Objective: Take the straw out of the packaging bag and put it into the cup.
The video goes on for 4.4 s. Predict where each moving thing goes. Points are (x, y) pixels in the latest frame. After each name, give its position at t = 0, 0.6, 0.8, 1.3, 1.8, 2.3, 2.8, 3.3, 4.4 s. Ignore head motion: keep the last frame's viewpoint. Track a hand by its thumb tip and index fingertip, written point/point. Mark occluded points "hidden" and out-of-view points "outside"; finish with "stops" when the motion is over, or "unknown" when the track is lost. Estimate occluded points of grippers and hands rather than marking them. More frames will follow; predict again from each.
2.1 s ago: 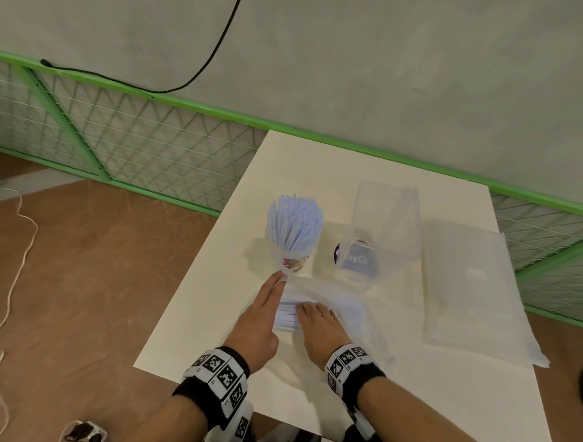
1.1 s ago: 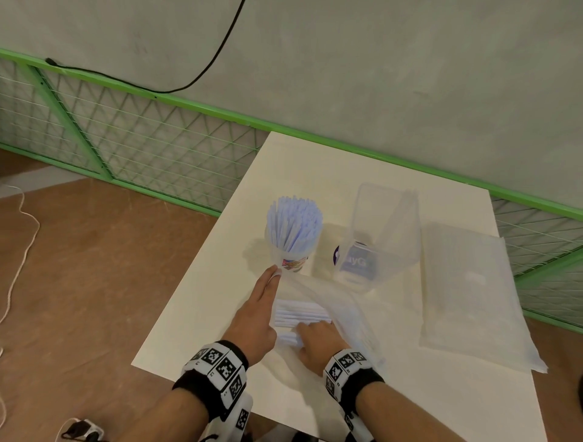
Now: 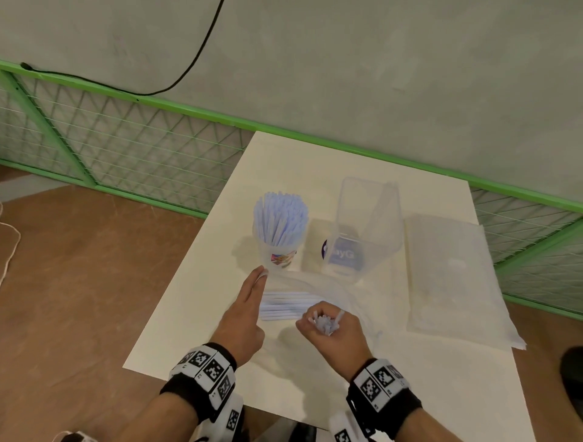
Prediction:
bundle of blue straws: (325, 324) (340, 320) (342, 317) (325, 252) (291, 192) (277, 219) hidden hidden hidden
thin clear plastic bag: (314, 324) (313, 328) (314, 328) (312, 325) (310, 321) (307, 322) (308, 324) (306, 327) (335, 315)
left hand: (251, 329)/(265, 273) (252, 330)/(268, 274) (252, 329)/(269, 273) (250, 328)/(266, 272) (247, 323)/(266, 268) (245, 324)/(264, 268) (247, 323)/(267, 268) (248, 320)/(266, 267) (270, 331)/(291, 272)
right hand: (300, 322)/(310, 328) (327, 308)/(328, 318) (337, 306)/(341, 321) (329, 228)/(328, 233) (293, 169)/(293, 174) (272, 208)/(291, 156) (273, 224)/(279, 192) (246, 227)/(251, 196) (299, 326)/(290, 297)

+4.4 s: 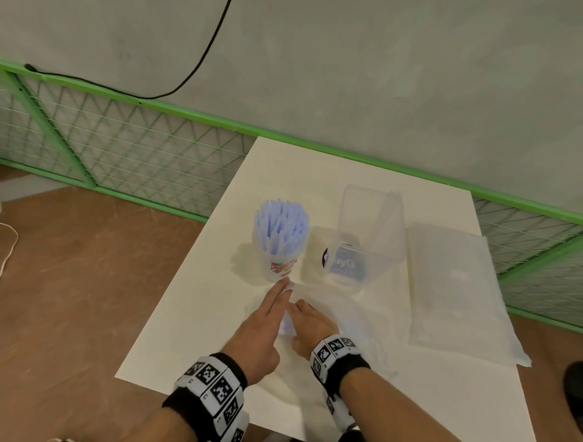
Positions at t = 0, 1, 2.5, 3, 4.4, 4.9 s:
bundle of blue straws: (290, 324) (338, 335) (369, 321) (391, 340) (341, 231) (298, 210)
thin clear plastic bag: (335, 328) (316, 324) (319, 340) (305, 343) stops
left hand: (268, 343)/(291, 282) (261, 335)/(277, 273) (286, 361)/(284, 344) (295, 365)/(294, 311) (286, 237)/(293, 202) (281, 214)/(294, 209)
right hand: (298, 337)/(289, 307) (312, 330)/(315, 341) (353, 312)/(360, 329) (379, 328)/(382, 337) (331, 219)/(331, 222) (282, 202)/(290, 207)

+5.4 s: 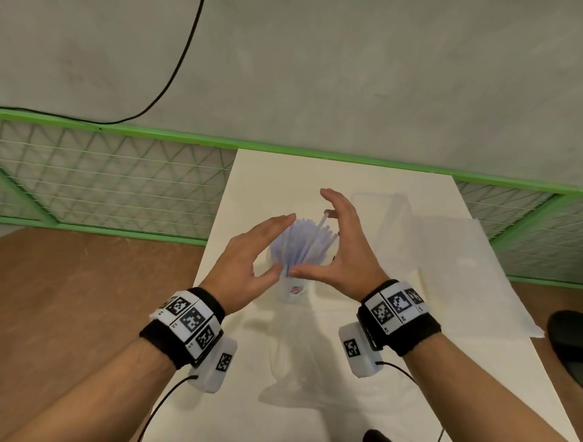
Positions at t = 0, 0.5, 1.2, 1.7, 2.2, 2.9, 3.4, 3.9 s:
left hand: (282, 263)/(292, 216) (282, 249)/(289, 238) (288, 261)/(291, 231) (293, 247)/(298, 232) (285, 263)/(286, 239) (283, 278)/(285, 245) (288, 278)/(296, 252) unknown
right hand: (291, 267)/(321, 195) (307, 252)/(297, 232) (319, 258)/(303, 227) (314, 259)/(297, 243) (313, 280)/(310, 241) (324, 277)/(305, 249) (310, 236)/(301, 228) unknown

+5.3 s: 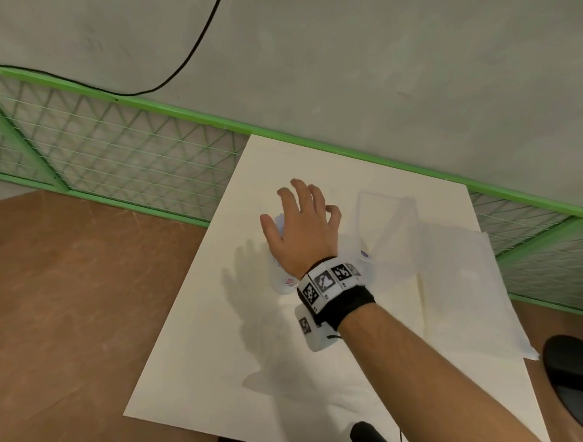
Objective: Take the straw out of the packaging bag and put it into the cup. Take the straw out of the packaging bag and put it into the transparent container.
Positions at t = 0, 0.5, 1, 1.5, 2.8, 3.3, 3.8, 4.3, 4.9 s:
thin clear plastic bag: (321, 357) (321, 357) hidden hidden (435, 432) stops
zip bag of clear straws: (468, 290) (468, 290) (468, 290) (468, 290) hidden hidden hidden (395, 332) (418, 322)

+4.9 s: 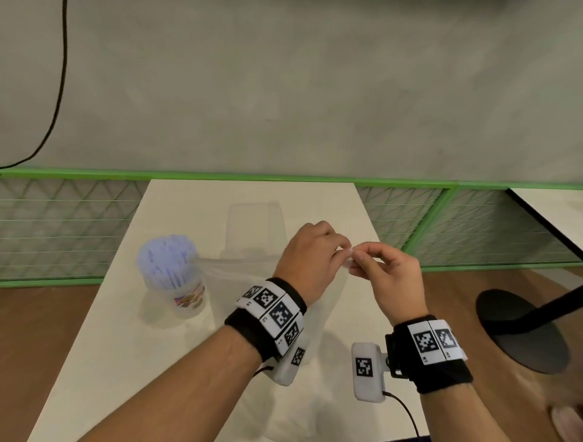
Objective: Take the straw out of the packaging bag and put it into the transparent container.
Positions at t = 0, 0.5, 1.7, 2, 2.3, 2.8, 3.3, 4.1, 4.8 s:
zip bag of clear straws: (260, 296) (290, 300) (290, 297) (290, 300) (292, 310) (293, 322) (287, 313) (286, 309) (287, 308)
left hand: (350, 249)/(348, 248) (265, 241)/(262, 243) (253, 277)/(264, 244) (250, 270)/(272, 261) (246, 282)/(275, 287) (263, 298)/(267, 294) (245, 289)/(264, 283) (254, 325)/(266, 304) (268, 325)/(254, 320)
right hand: (357, 253)/(353, 254) (372, 241)/(371, 241) (324, 279)/(313, 269) (336, 278)/(305, 248) (303, 277)/(300, 273) (309, 296)/(301, 301) (333, 316)/(318, 281) (317, 325)/(327, 303) (324, 306)/(320, 305)

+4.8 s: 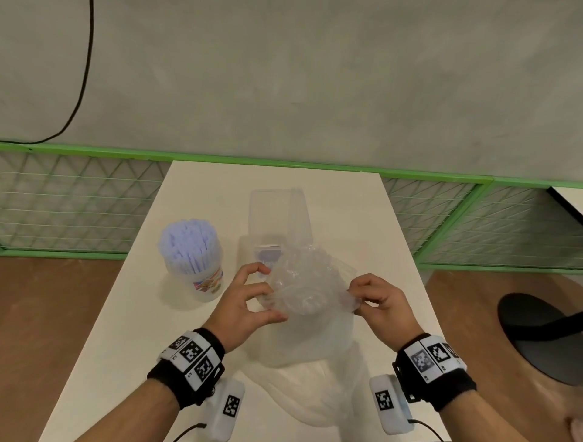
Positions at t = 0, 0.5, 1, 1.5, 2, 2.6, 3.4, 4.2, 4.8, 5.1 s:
zip bag of clear straws: (308, 303) (308, 299) (308, 294) (308, 299) (312, 301) (315, 296) (298, 299) (290, 301) (256, 301) (254, 300)
left hand: (288, 319)/(274, 313) (288, 319)/(285, 311) (271, 307)/(294, 313) (293, 330)/(275, 314) (291, 347)/(280, 274) (317, 346)/(293, 284) (291, 344)/(275, 289) (289, 345)/(268, 308) (257, 338)/(239, 303) (253, 340)/(237, 302)
right hand: (345, 303)/(343, 303) (355, 315)/(334, 313) (331, 319)/(330, 319) (329, 331)/(351, 302) (326, 346)/(339, 270) (314, 344)/(330, 288) (289, 341)/(312, 304) (327, 326)/(328, 280) (295, 292)/(292, 276) (288, 286)/(284, 266)

